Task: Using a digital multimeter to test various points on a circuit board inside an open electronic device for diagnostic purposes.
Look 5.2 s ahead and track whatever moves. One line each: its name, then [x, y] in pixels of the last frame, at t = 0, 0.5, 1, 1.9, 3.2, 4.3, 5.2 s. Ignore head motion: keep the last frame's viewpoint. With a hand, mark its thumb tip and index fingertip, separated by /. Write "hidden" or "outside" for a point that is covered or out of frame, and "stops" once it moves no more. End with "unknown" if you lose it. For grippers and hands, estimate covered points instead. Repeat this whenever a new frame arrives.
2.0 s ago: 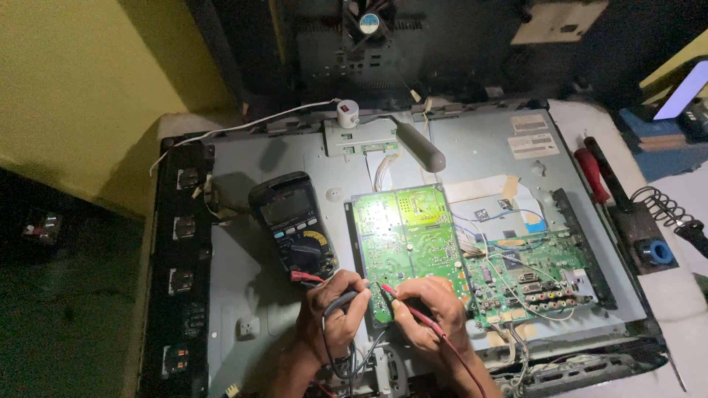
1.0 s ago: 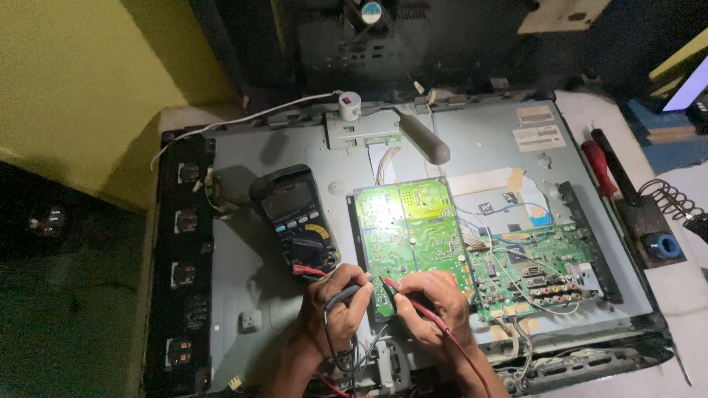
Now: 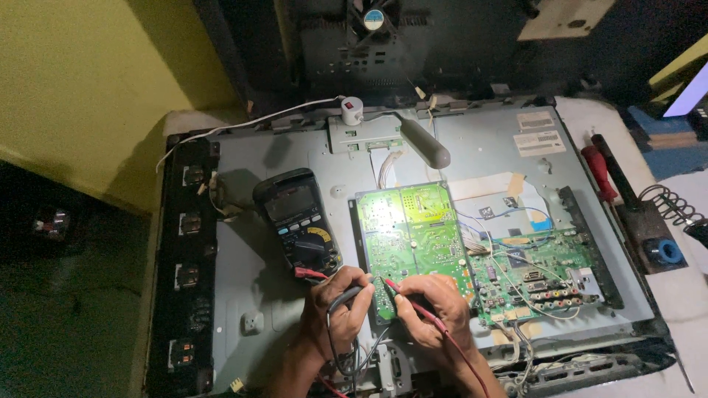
red multimeter probe: [415, 305] [415, 306] [415, 304] [412, 303] [407, 294] stops
right hand: [400, 299]/[400, 295] [400, 300]/[399, 296] [399, 297]/[399, 291] [398, 297]/[399, 292] [392, 292]/[392, 281] stops

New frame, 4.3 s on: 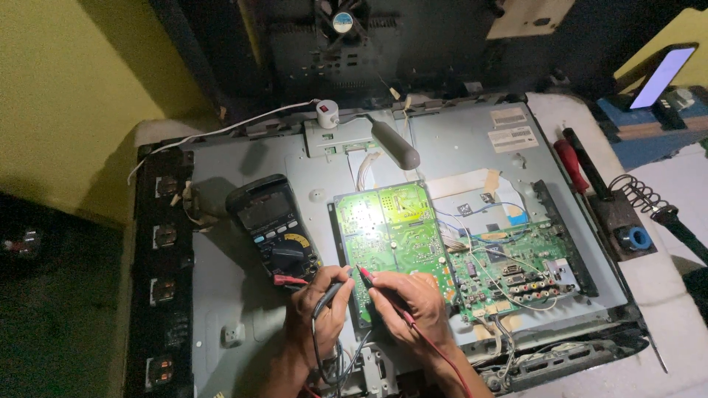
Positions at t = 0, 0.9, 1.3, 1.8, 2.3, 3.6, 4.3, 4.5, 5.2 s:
red multimeter probe: [386, 295] [387, 295] [387, 296] [387, 296] [387, 295] [387, 296] [386, 295] [387, 295] [407, 274]
black multimeter probe: [330, 293] [330, 293] [329, 293] [329, 293] [330, 292] [329, 291] [330, 292] [330, 292] [333, 276]
left hand: [350, 284]/[346, 281] [349, 284]/[346, 279] [350, 284]/[346, 280] [349, 283]/[346, 279] [349, 283]/[346, 280] [349, 284]/[345, 280] [350, 282]/[346, 279] [349, 282]/[346, 279] [348, 269]/[349, 259]
right hand: [372, 294]/[371, 284] [372, 294]/[373, 284] [372, 293]/[373, 284] [372, 294]/[372, 284] [372, 295]/[372, 284] [373, 293]/[372, 285] [372, 294]/[371, 283] [372, 294]/[371, 284] [387, 270]/[392, 263]

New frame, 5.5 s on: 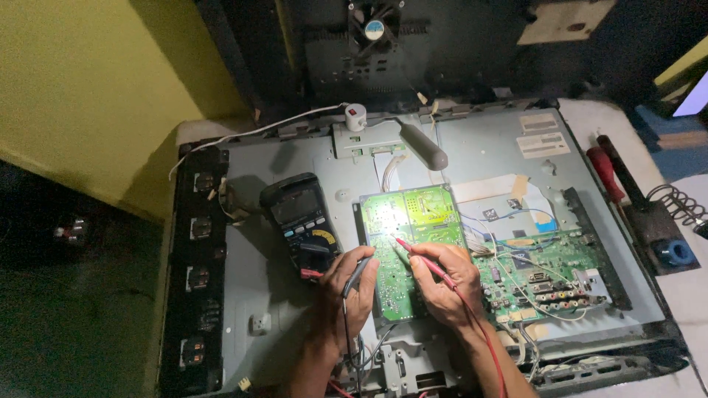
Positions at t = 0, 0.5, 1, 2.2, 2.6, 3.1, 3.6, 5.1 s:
red multimeter probe: [427, 263] [419, 267] [418, 267] [413, 268] [411, 268] [411, 269] [420, 266] [417, 265]
right hand: [414, 262]/[411, 252] [408, 267]/[404, 256] [406, 267]/[401, 258] [401, 268]/[398, 255] [400, 270]/[397, 255] [400, 270]/[397, 255] [410, 265]/[407, 254] [407, 267]/[403, 254]

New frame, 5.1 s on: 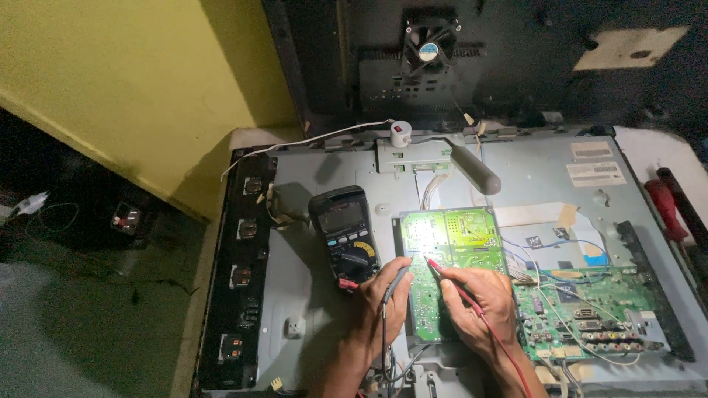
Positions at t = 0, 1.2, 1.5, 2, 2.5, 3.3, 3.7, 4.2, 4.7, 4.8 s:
red multimeter probe: [455, 285] [459, 286] [464, 292] [465, 290] [464, 290] [464, 291] [464, 290] [463, 291] [507, 295] [503, 294]
right hand: [444, 286]/[442, 273] [449, 286]/[447, 274] [454, 288]/[451, 280] [455, 287]/[453, 279] [454, 288]/[451, 279] [454, 287]/[451, 279] [454, 287]/[451, 279] [454, 288]/[451, 279] [490, 287]/[489, 279] [486, 286]/[483, 279]

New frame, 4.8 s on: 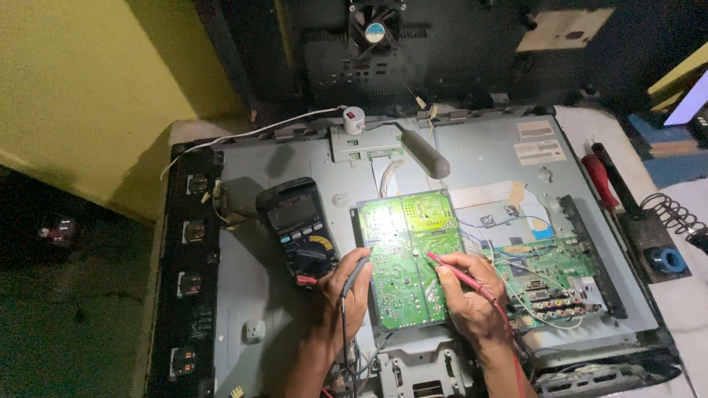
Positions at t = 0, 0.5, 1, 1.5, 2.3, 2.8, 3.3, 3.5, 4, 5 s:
black multimeter probe: [354, 274] [353, 275] [355, 275] [369, 277] [376, 278] stops
left hand: [368, 266]/[370, 250] [369, 267]/[370, 252] [368, 268]/[370, 251] [381, 266]/[381, 250] [390, 266]/[391, 248] stops

